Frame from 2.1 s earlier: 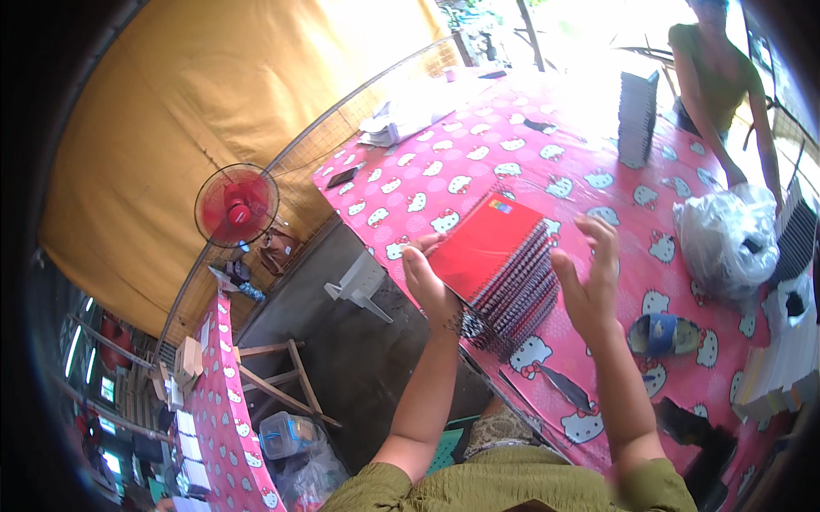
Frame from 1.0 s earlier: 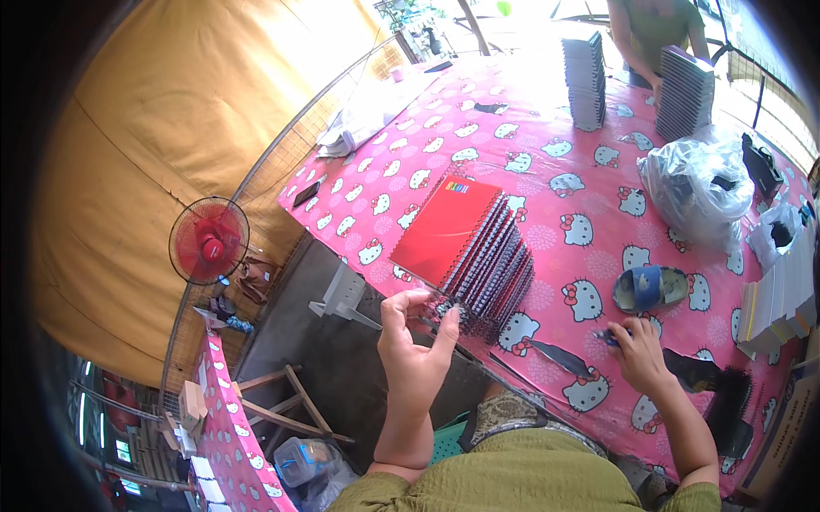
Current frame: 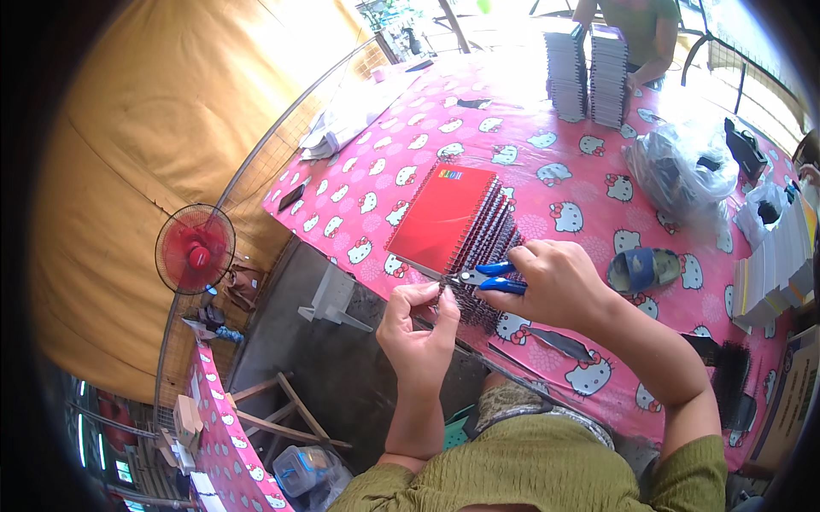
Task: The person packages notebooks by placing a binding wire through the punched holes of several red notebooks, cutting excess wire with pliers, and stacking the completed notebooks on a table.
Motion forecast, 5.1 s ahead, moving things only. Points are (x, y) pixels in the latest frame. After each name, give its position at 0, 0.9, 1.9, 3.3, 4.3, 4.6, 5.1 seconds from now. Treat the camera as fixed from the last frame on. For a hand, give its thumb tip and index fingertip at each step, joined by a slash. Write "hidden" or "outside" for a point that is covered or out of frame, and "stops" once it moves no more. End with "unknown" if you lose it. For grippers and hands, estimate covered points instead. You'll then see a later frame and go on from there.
blue-handled cutting pliers: (487, 278) (495, 289) (492, 287) (504, 296) (506, 301) stops
bunch of black spiral wire offcuts: hidden (425, 307) (435, 302) (446, 301) (447, 303) stops
left hand: (447, 292)/(433, 291) (443, 291)/(424, 289) (453, 292)/(428, 288) (459, 301)/(434, 290) (459, 305)/(438, 293) (468, 306)/(443, 291) (470, 308)/(443, 292)
right hand: (494, 300)/(521, 265) (497, 309)/(529, 281) (493, 306)/(526, 284) (502, 314)/(531, 288) (509, 324)/(534, 295) (501, 321)/(527, 296) (504, 324)/(527, 298)

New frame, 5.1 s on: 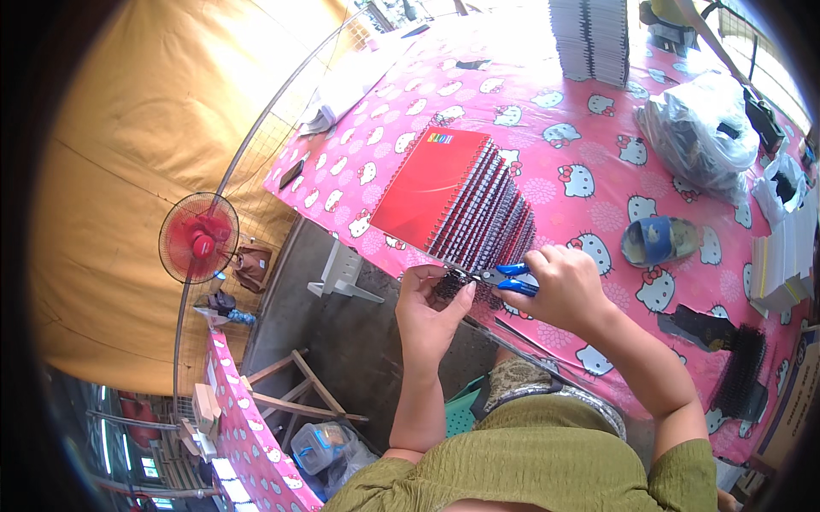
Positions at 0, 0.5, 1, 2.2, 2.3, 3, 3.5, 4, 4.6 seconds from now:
bunch of black spiral wire offcuts: (448, 285) (450, 286) (453, 288) (454, 293) (454, 293) (456, 293) (459, 293) (465, 291) (470, 290)
left hand: (471, 284)/(442, 268) (472, 285)/(446, 271) (478, 286)/(452, 270) (478, 287)/(452, 273) (476, 286)/(454, 275) (481, 289)/(460, 277) (483, 289)/(463, 277) (488, 289)/(467, 276) (491, 289)/(479, 283)
right hand: (509, 300)/(534, 271) (509, 300)/(536, 274) (512, 294)/(531, 251) (513, 292)/(532, 260) (512, 295)/(534, 268) (514, 301)/(538, 281) (517, 299)/(539, 273) (520, 295)/(541, 270) (521, 301)/(542, 279)

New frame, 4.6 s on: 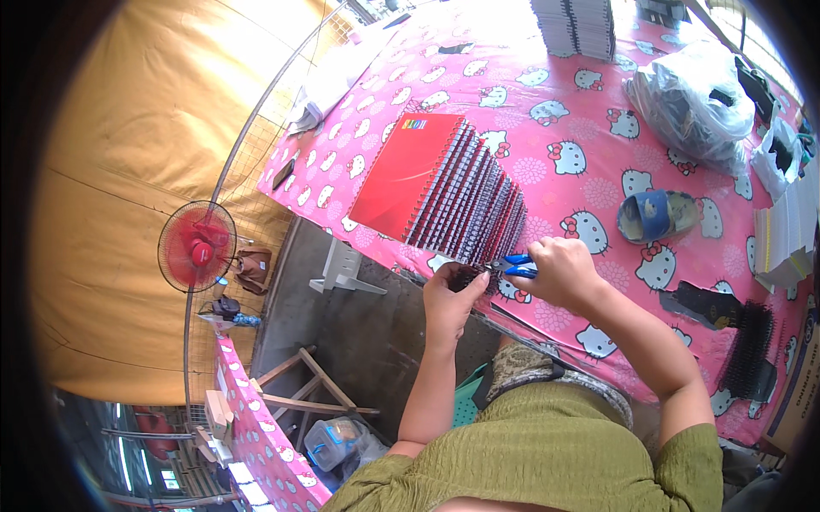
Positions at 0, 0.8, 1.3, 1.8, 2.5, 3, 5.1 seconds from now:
blue-handled cutting pliers: (512, 265) (527, 268) (529, 272) stops
bunch of black spiral wire offcuts: (463, 276) (471, 278) (472, 279) (474, 279) (471, 286) (476, 289) (487, 291)
left hand: (484, 275)/(472, 269) (490, 279)/(483, 276) (489, 278)/(484, 275) (491, 280)/(484, 274) (488, 284)/(485, 281) (496, 288)/(491, 281) (501, 285)/(490, 279)
right hand: (516, 285)/(537, 261) (528, 278)/(549, 255) (531, 284)/(550, 262) (526, 293)/(547, 273) (525, 294)/(547, 274) (524, 285)/(539, 258) (528, 292)/(548, 273)

